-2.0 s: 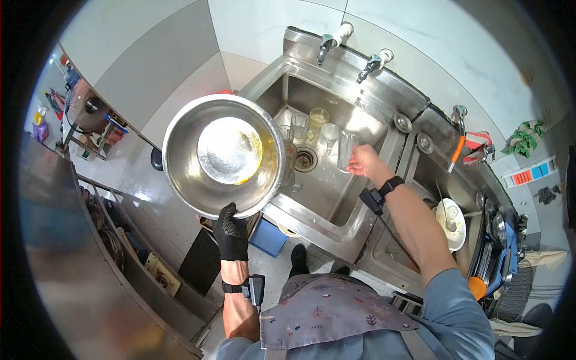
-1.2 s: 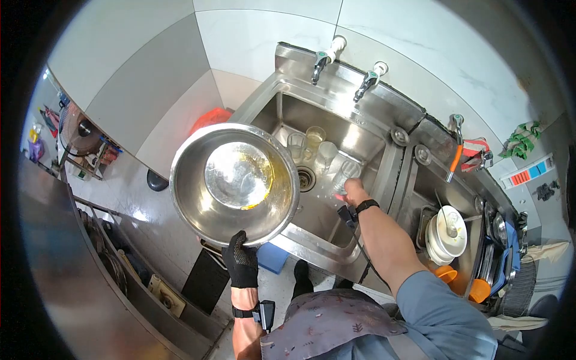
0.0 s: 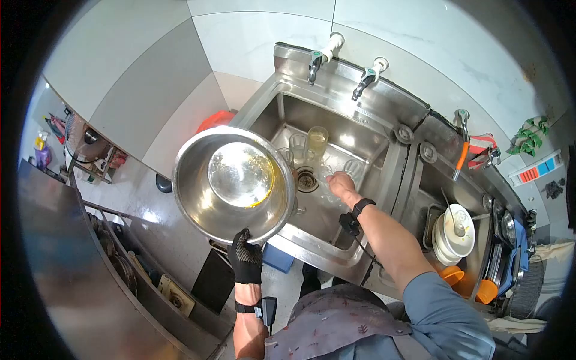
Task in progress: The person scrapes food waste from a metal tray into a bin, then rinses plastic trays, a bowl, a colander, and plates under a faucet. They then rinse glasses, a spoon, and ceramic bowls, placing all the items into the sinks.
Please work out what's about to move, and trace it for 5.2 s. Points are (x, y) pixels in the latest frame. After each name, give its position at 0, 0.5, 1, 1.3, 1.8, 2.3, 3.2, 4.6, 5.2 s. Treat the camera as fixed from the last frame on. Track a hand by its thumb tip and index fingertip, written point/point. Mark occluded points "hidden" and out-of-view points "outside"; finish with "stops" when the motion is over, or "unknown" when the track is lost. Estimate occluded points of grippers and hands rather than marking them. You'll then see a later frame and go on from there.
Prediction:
large steel mixing bowl: (234, 185) (232, 183) (226, 181) (215, 171) (216, 167) (219, 166) (223, 170) (223, 164) (223, 162)
clear drinking glass: (329, 181) (331, 189) (333, 198) (311, 198) (312, 212) stops
yellowish glass mug: (317, 142) (317, 142) (317, 142) (317, 142) (317, 142) (317, 142) (317, 139) (312, 178) (341, 174)
left hand: (259, 240)/(247, 233) (260, 235)/(249, 229) (252, 230)/(245, 223) (241, 220)/(231, 213) (245, 217)/(231, 208) (238, 217)/(232, 210) (238, 217)/(232, 210) (240, 213)/(230, 206) (234, 209)/(229, 204)
right hand: (327, 176)/(333, 178) (327, 182)/(327, 180) (324, 187)/(328, 189) (323, 198)/(322, 201) (318, 214)/(317, 212) (323, 225)/(320, 227) (309, 155)/(312, 156) (319, 167)/(327, 169) (336, 161)/(339, 155)

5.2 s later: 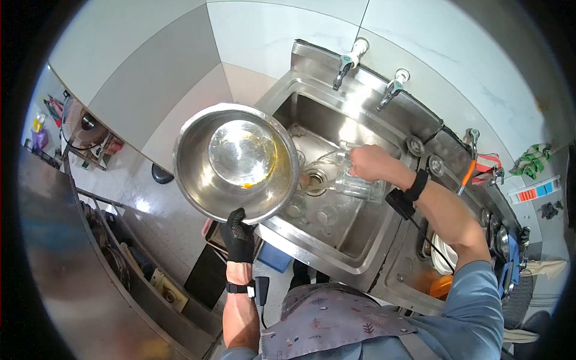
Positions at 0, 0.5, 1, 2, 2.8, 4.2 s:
large steel mixing bowl: (236, 163) (233, 164) (220, 169) (218, 174) (221, 172) (275, 179)
yellowish glass mug: (358, 184) (349, 143) (333, 159) (305, 128) (318, 135) (318, 139)
left hand: (246, 214)/(240, 208) (245, 216)/(241, 210) (240, 216)/(235, 211) (239, 218)/(239, 215) (244, 219)/(244, 216) (282, 242)/(281, 235)
right hand: (356, 171)/(358, 165) (350, 169)/(348, 167) (339, 152)/(345, 153) (301, 149)/(303, 145) (317, 147)/(323, 147) (406, 285)/(412, 282)

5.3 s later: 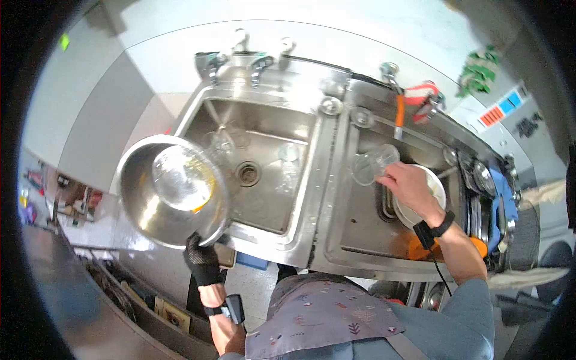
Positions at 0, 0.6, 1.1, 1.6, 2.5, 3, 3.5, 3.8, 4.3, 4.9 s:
large steel mixing bowl: (174, 192) (162, 196) (167, 192) (175, 192) (178, 190) (248, 170) (366, 180) (394, 186) (443, 219) (454, 322)
clear glass mug: (374, 165) (270, 127) (242, 161) (249, 159) (243, 137) hidden hidden hidden hidden hidden
left hand: (200, 239)/(200, 234) (195, 241)/(189, 236) (197, 235)/(187, 229) (204, 234)/(196, 230) (198, 233)/(197, 226) (236, 228)/(235, 216) (323, 222)/(322, 212) (355, 227)/(352, 212) (395, 242)/(396, 236) (370, 279)/(370, 276)
right hand: (381, 182)/(394, 180) (290, 148)/(289, 145) (254, 164)/(268, 169) (254, 167)/(265, 174) (269, 144)/(272, 146) (326, 225)/(318, 209) (395, 227)/(386, 221) (415, 231)/(407, 222) (437, 261)/(433, 254) (430, 350)/(429, 345)

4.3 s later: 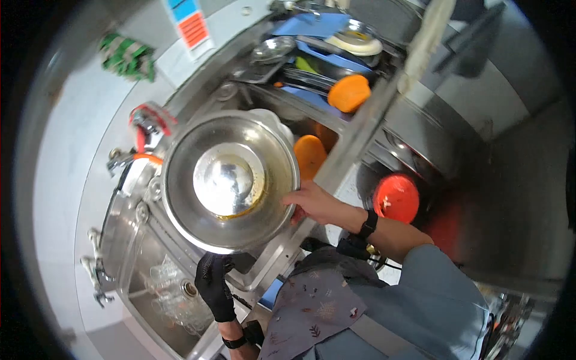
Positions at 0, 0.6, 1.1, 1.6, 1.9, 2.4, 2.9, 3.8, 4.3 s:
large steel mixing bowl: (230, 181) (398, 192) (270, 228) (188, 298) (198, 310) (198, 262) (212, 239) (209, 236) (215, 223)
orange plastic colander: (310, 157) (310, 157) (310, 157) (310, 157) (307, 162) (300, 110) (323, 101) (322, 110) (304, 158)
left hand: (218, 263)/(217, 254) (256, 288)/(257, 283) (263, 281)/(255, 268) (231, 328)/(223, 324) (240, 338)/(231, 336) (229, 296)/(217, 292) (233, 286)/(228, 285) (240, 284)/(228, 281) (241, 274)/(234, 271)
right hand: (283, 200)/(276, 197) (415, 240)/(408, 236) (327, 245)/(324, 244) (267, 190)/(259, 190) (298, 150)/(299, 149) (322, 103)/(319, 102) (346, 103)/(350, 108) (338, 106)/(340, 100) (328, 110)/(322, 100)

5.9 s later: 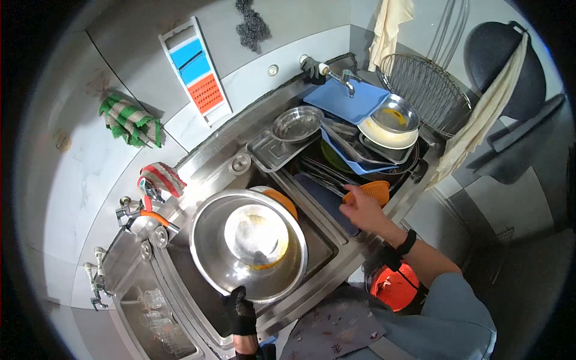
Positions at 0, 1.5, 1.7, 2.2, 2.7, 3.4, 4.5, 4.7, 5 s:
large steel mixing bowl: (248, 246) (222, 255) (231, 254) (243, 247) (316, 194) (364, 89) (299, 113) stops
orange plastic colander: (282, 202) (335, 196) (357, 205) (348, 205) stops
left hand: (241, 294)/(238, 287) (215, 305)/(209, 295) (223, 305)/(202, 289) (239, 298)/(234, 288) (299, 250)/(287, 233) (289, 255)/(282, 242) (253, 299)/(245, 289) (246, 309)/(237, 299) (240, 326)/(231, 318)
right hand: (343, 207)/(342, 195) (359, 200)/(358, 192) (375, 219)/(370, 219) (395, 204)/(385, 207) (388, 218)/(382, 198) (413, 116)/(415, 123) (247, 204)/(247, 195) (253, 217)/(243, 200) (252, 220)/(239, 202)

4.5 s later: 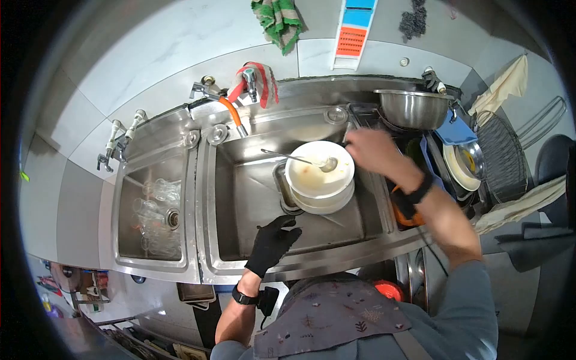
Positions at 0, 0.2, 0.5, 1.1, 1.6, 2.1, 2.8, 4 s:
small clear glass: hidden (319, 153) (316, 154) (268, 199) (208, 233) (149, 224) (187, 217) hidden
left hand: (298, 233)/(293, 221) (286, 240)/(279, 226) (263, 255)/(256, 243) (269, 227)/(247, 204) (224, 241)/(198, 220) (152, 227)/(143, 219) (190, 228)/(185, 212) (264, 174)/(270, 159)
right hand: (353, 145)/(356, 138) (328, 164)/(327, 145) (319, 168)/(316, 145) (277, 197)/(270, 184) (209, 244)/(209, 229) (220, 224)/(220, 211) (304, 221)/(307, 210) (336, 191)/(336, 189)

